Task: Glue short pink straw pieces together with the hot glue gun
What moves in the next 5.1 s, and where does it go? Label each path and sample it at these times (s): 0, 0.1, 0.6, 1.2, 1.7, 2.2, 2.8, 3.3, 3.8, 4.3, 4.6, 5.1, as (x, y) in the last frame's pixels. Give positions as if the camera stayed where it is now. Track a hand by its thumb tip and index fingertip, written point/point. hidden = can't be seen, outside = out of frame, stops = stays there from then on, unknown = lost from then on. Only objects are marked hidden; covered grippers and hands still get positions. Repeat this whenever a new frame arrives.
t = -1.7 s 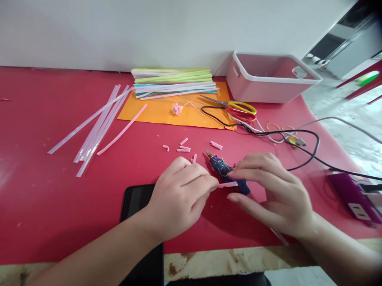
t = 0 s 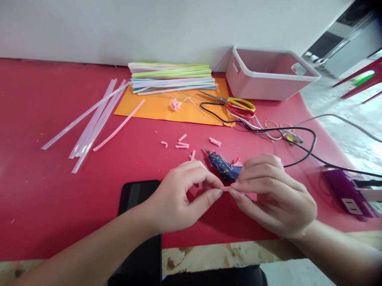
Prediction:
blue hot glue gun: (228, 170) (228, 170) (228, 170) (228, 170) (228, 170) (231, 174) (251, 172) (275, 171) (277, 173) (277, 173) (280, 174) (282, 175)
short pink straw piece: (227, 189) (226, 188) (223, 189) (223, 188) (222, 188) (209, 159) (215, 171) (226, 189) (227, 191) (229, 194) (229, 194) (225, 185)
left hand: (220, 192)/(222, 193) (221, 194)/(221, 192) (216, 191)/(215, 194) (216, 192)/(215, 193) (210, 194)/(209, 200) (201, 165)/(201, 167) (202, 169)/(208, 170) (206, 181)/(214, 180) (206, 183)/(215, 182) (208, 185)/(216, 183) (211, 186)/(216, 184) (208, 181)/(213, 180)
right hand: (232, 189)/(235, 191) (231, 189)/(233, 191) (230, 189)/(233, 191) (230, 188)/(234, 192) (231, 185)/(234, 187) (251, 179)/(226, 164) unknown

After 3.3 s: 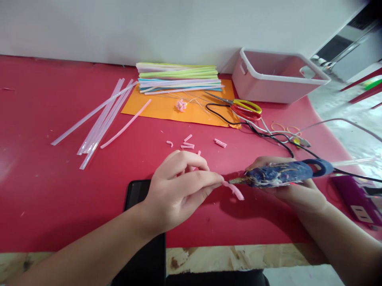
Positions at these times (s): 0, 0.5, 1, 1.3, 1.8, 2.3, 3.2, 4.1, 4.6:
blue hot glue gun: (284, 174) (285, 175) (286, 176) (289, 177) (291, 178) (288, 182) (283, 191) (291, 195) (291, 196)
short pink straw piece: (235, 190) (235, 192) (237, 195) (237, 195) (233, 186) (236, 187) (225, 169) stops
left hand: (213, 181)/(222, 180) (214, 183)/(223, 183) (216, 185)/(224, 183) (218, 186)/(224, 184) (216, 181)/(221, 180) (221, 182)/(223, 183) (215, 173)/(217, 178) stops
right hand: (260, 183)/(250, 176) (263, 185)/(252, 179) (259, 188)/(251, 179) (265, 191)/(252, 183) (267, 191)/(255, 183) unknown

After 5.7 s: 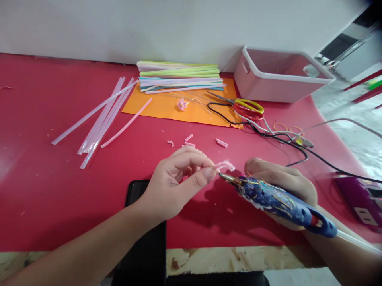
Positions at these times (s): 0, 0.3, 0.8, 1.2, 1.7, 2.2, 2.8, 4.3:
blue hot glue gun: (281, 203) (279, 199) (290, 199) (301, 202) (283, 197) (292, 200) (278, 198) (289, 193)
short pink straw piece: (225, 164) (228, 166) (226, 165) (224, 164) (224, 166) (225, 166) (229, 166) (235, 187)
left hand: (216, 169)/(215, 178) (218, 172)/(216, 180) (218, 172)/(216, 179) (217, 170)/(214, 178) (216, 174)/(213, 181) (215, 174)/(210, 183) (218, 176)/(213, 182) (220, 181)/(221, 182)
right hand: (266, 204)/(249, 192) (255, 194)/(248, 187) (259, 193)/(254, 187) (265, 194)/(259, 188) (257, 194)/(250, 186) (259, 192)/(254, 186) (253, 193)/(248, 185) (262, 195)/(257, 193)

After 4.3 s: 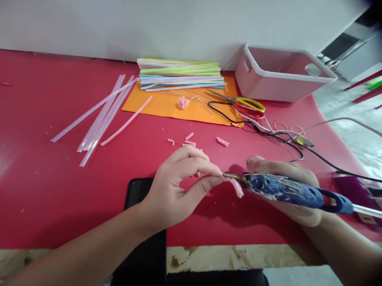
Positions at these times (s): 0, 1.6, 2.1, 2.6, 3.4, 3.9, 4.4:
blue hot glue gun: (289, 191) (301, 197) (308, 186) (289, 205) (268, 205) (279, 184) (302, 163)
short pink straw piece: (235, 184) (230, 174) (222, 160) (218, 163) (215, 162) (218, 164) (238, 189)
left hand: (221, 179)/(222, 180) (220, 175)/(222, 180) (208, 167)/(210, 171) (207, 172)/(208, 180) (205, 172)/(204, 183) (206, 171)/(207, 181) (222, 189)/(218, 198)
right hand: (262, 193)/(257, 191) (273, 198)/(264, 198) (263, 186)/(265, 185) (260, 191)/(256, 184) (261, 189)/(250, 180) (253, 181)/(256, 170) (250, 183)/(257, 170)

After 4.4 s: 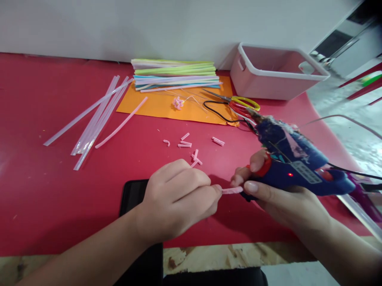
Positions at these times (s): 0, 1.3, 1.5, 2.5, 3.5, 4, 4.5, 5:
blue hot glue gun: (295, 161) (304, 166) (287, 192) (262, 198) (273, 201) (274, 201) (266, 202) (260, 202)
short pink straw piece: (232, 190) (226, 174) (219, 164) (216, 159) (217, 169) (217, 169) (211, 158) (219, 164)
left hand: (216, 190)/(213, 199) (219, 181)/(214, 188) (213, 170)/(209, 177) (204, 165)/(205, 172) (209, 171)/(209, 180) (207, 172)/(206, 182) (203, 164)/(201, 175) (207, 169)/(209, 176)
right hand: (245, 183)/(252, 169) (244, 175)/(251, 168) (245, 181)/(249, 181) (243, 187)/(242, 183) (244, 187)/(246, 182) (245, 185)/(248, 181) (245, 187)/(243, 183) (242, 186)/(239, 184)

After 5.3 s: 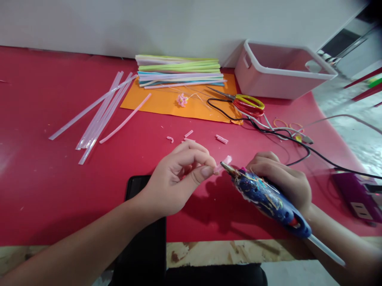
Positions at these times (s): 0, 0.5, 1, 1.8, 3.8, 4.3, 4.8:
blue hot glue gun: (269, 199) (273, 195) (239, 164) (233, 163) hidden (252, 188) (255, 189)
short pink straw piece: (224, 164) (222, 166) (232, 183) (233, 199) (210, 151) (212, 153) (214, 154)
left hand: (215, 167)/(216, 177) (214, 168)/(214, 178) (206, 174)/(221, 181) (215, 187)/(228, 196) (206, 153)/(201, 164) (208, 155)/(204, 167) (207, 157)/(207, 166)
right hand: (247, 182)/(245, 181) (247, 181)/(247, 179) (259, 172)/(239, 157) (237, 203)/(240, 204) unknown

